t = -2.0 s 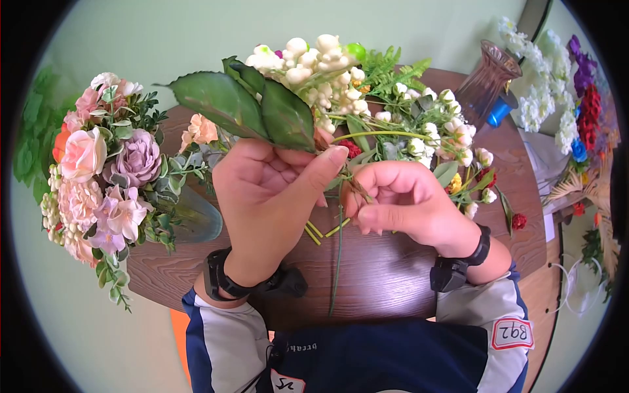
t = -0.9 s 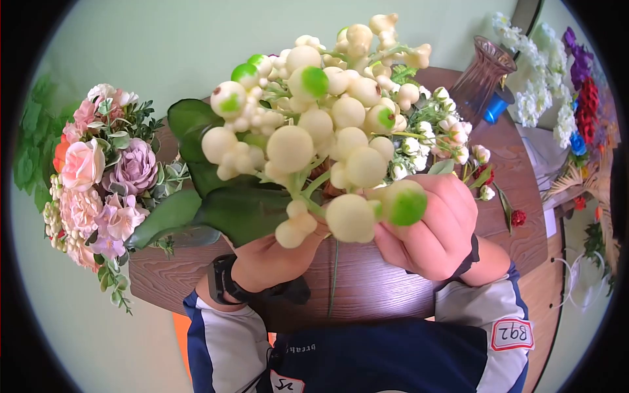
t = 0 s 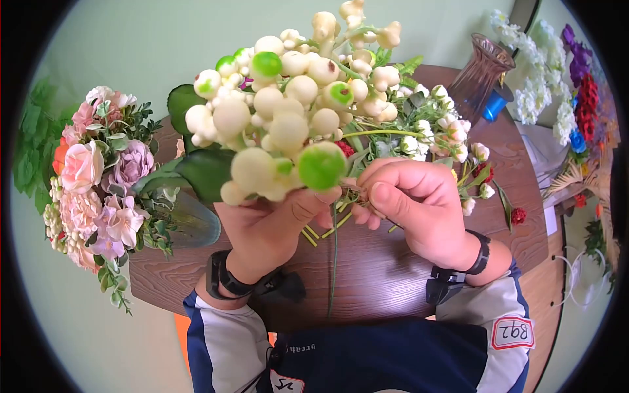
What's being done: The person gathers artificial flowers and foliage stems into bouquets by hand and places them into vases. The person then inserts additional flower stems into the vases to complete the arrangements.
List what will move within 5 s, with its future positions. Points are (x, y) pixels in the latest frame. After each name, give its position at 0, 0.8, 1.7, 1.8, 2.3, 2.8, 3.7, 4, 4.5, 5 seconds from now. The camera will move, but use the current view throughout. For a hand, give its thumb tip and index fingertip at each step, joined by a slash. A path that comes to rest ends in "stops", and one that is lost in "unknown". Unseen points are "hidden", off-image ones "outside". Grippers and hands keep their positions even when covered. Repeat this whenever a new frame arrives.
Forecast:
white berry bunch with green leaves: (285, 118) (296, 148) (355, 239) (365, 244) (344, 142) (313, 93) (330, 111) (334, 111) (342, 112) (348, 112)
left hand: (323, 197)/(301, 147) (319, 223)/(312, 226) (329, 269)/(333, 240) (344, 271)/(351, 243) (348, 236)/(356, 203) (325, 169)/(321, 135) (339, 196)/(332, 159) (343, 198)/(336, 169) (354, 186)/(350, 167) (358, 185)/(353, 167)
right hand: (375, 187)/(364, 206) (370, 232)/(363, 268) (381, 304)/(364, 342) (394, 300)/(371, 343) (377, 287)/(392, 307) (361, 222)/(340, 221) (362, 209)/(354, 197) (362, 204)/(358, 202) (364, 201)/(358, 198) (365, 189)/(356, 181)

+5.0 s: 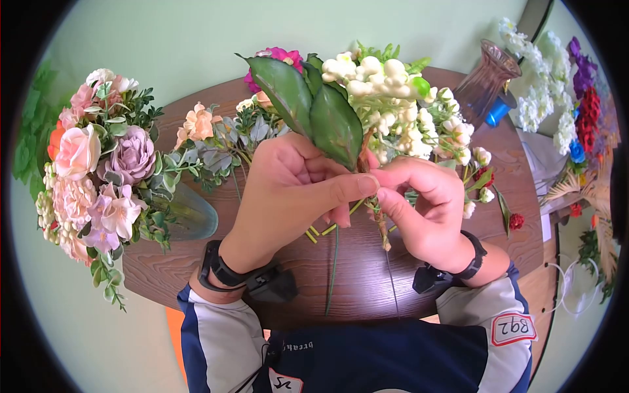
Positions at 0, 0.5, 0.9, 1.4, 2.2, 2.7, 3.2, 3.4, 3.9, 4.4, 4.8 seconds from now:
white berry bunch with green leaves: (364, 108) (378, 108) (381, 105) (384, 104) (379, 94) (404, 131) (259, 51) (295, 50) (299, 79) (383, 143) (425, 202)
left hand: (373, 183)/(367, 164) (366, 183)/(367, 163) (345, 169)/(364, 159) (349, 173)/(369, 149) (349, 142)/(359, 122) (364, 168)/(354, 144) (273, 94)/(286, 89) (275, 90)/(298, 89) (336, 129)/(336, 114) (366, 191)/(372, 171) (379, 197)/(401, 179)
right hand: (376, 188)/(368, 179) (369, 208)/(358, 202) (376, 218)/(361, 214) (372, 213)/(357, 212) (349, 181)/(347, 174) (364, 188)/(361, 178) (344, 191)/(347, 182) (342, 195)/(347, 188) (336, 196)/(349, 192) (349, 206)/(354, 196) (346, 222)/(341, 209)

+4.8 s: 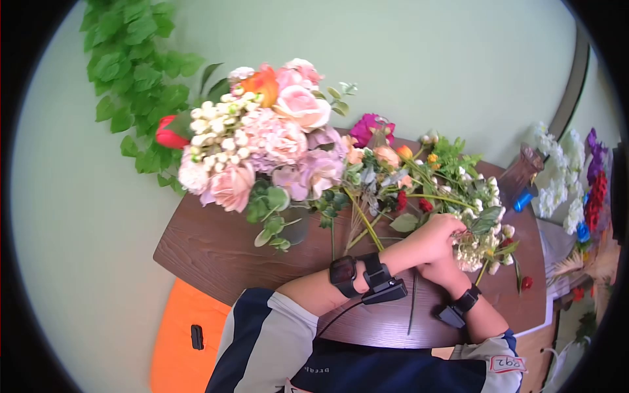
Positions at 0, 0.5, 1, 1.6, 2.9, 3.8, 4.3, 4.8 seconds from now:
white berry bunch with green leaves: (480, 241) (492, 244) (538, 231) (529, 241) (522, 247) stops
orange tulip: (404, 153) (404, 153) (404, 153) (404, 153) (404, 153) (396, 159) (476, 126) (562, 247)
small red flower on long stem: (425, 205) (420, 202) (427, 177) (433, 153) (424, 154) stops
small red flower on long stem: (401, 200) (401, 200) (401, 200) (401, 200) (399, 247) (391, 258) stops
left hand: (449, 238)/(465, 228) (447, 227)/(448, 220) (423, 224)/(417, 218) (401, 176)/(405, 191) (423, 233)/(429, 230) (413, 180)/(409, 176) (460, 152)/(464, 141) (505, 270)/(521, 245)
right hand: (418, 257)/(417, 246) (445, 241)/(440, 234) (524, 211)/(513, 210) (511, 216)/(500, 227) (474, 228)/(473, 222) (479, 228)/(478, 226) (499, 215)/(501, 206) (475, 203)/(473, 186)

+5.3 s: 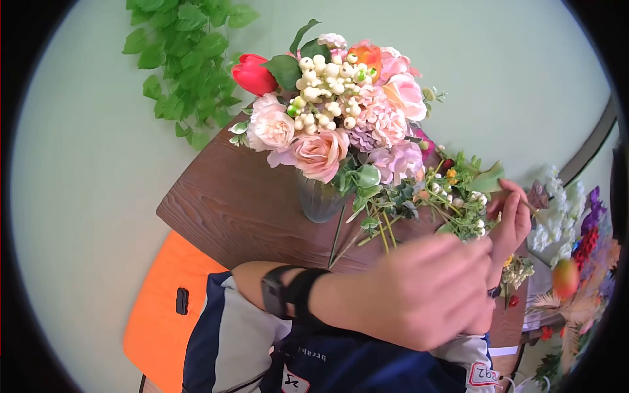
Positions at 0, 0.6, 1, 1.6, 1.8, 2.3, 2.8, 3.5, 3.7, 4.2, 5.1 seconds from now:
glass vase with pastel bouquet: (332, 118) (339, 114) (326, 123) (355, 130) (355, 130) (355, 130) (355, 130) (355, 130) (355, 130) (355, 130) (344, 113)
orange tulip: (565, 278) (561, 237) (554, 238) (556, 219) (555, 225) (553, 234) (552, 235) (550, 229) (550, 207) (535, 159) (555, 216)
yellow tulip: hidden (300, 83) (300, 83) (309, 102) (307, 90) (259, 46) (240, 42) (256, 89) (224, 99) (231, 78) (231, 78)
left hand: (478, 300)/(472, 281) (415, 195)/(405, 128) (423, 236)/(404, 166) (311, 126)/(310, 81) (324, 102)/(321, 56) (274, 34)/(261, 6) (252, 27)/(219, 15) (258, 98)/(240, 74) (220, 112)/(195, 102) (184, 227)/(140, 160) (351, 157)/(367, 150)
right hand: (514, 192)/(501, 182) (492, 190)/(474, 188) (483, 189)/(468, 190) (482, 190)/(469, 193) (481, 191)/(469, 193) (483, 192)/(473, 192) (482, 191)/(473, 190) (479, 188)/(474, 181) (479, 188)/(476, 179) (471, 188)/(468, 178) (464, 207)/(462, 203)

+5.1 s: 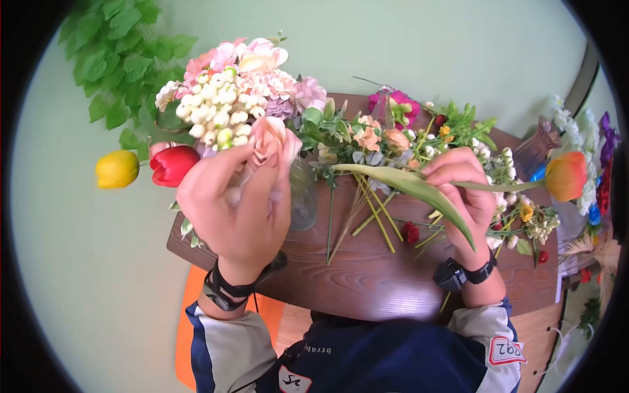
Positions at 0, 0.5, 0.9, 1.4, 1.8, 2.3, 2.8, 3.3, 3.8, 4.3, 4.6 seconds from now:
glass vase with pastel bouquet: (244, 128) (266, 132) (257, 134) (246, 135) (237, 131) (238, 128) (239, 128) (239, 131) (237, 135) (245, 130) (244, 131)
orange tulip: (566, 176) (561, 240) (564, 68) (535, 56) hidden hidden hidden (243, 10) (182, 72) (229, 81) (228, 83)
left hand: (274, 167)/(276, 158) (269, 172)/(261, 181) (260, 183)/(252, 195) (233, 190)/(225, 197) (224, 193)/(215, 194) (221, 188)/(213, 193) (229, 190)/(221, 196) (236, 200)/(233, 206) (250, 208)/(240, 218) stops
right hand: (438, 183)/(432, 178) (409, 208)/(404, 204) (393, 132)/(390, 124) (340, 140)/(334, 131) (331, 100)/(324, 94) (314, 70)/(302, 61) (302, 92)/(294, 87) (291, 128)/(285, 120) (289, 147)/(284, 144) (295, 160)/(294, 159) (286, 164)/(288, 157)

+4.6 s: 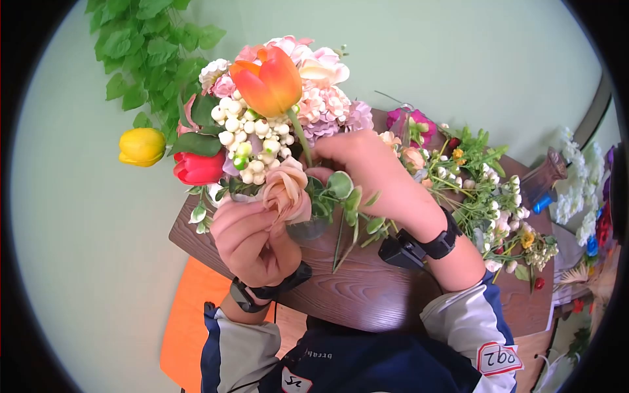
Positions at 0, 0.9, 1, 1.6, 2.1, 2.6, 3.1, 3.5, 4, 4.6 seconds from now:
glass vase with pastel bouquet: (280, 133) (277, 144) (276, 147) (307, 158) (302, 166) (302, 161) (306, 159) (303, 162) (301, 159) (301, 155)
orange tulip: (267, 82) (262, 98) (262, 98) (416, 99) (420, 104) (420, 90) (421, 90) (416, 94) (409, 94) (425, 74)
orange tulip: hidden (254, 69) (264, 73) (312, 92) (316, 79) (328, 54) (330, 69) (332, 23) (375, 26) (347, 53)
yellow tulip: (143, 146) (143, 146) (143, 146) (265, 234) (305, 263) (382, 265) (368, 262) (364, 281) (372, 283) (392, 263)
left hand: (279, 215)/(270, 225) (295, 218)/(286, 215) (277, 207)/(262, 194) (316, 226)/(319, 209) (353, 223)/(346, 198) (384, 217)/(370, 191) (386, 210)/(373, 181) (382, 220)/(369, 191) (383, 226)/(369, 197) (376, 220)/(359, 190)
right hand: (315, 171)/(318, 164) (367, 169)/(342, 149) (389, 119)/(368, 104) (336, 101)/(323, 92) (308, 68)/(316, 75) (348, 57)/(350, 58) (367, 64)/(353, 14) (323, 33)/(327, 14) (381, 47)/(347, 3) (351, 89)/(320, 29)

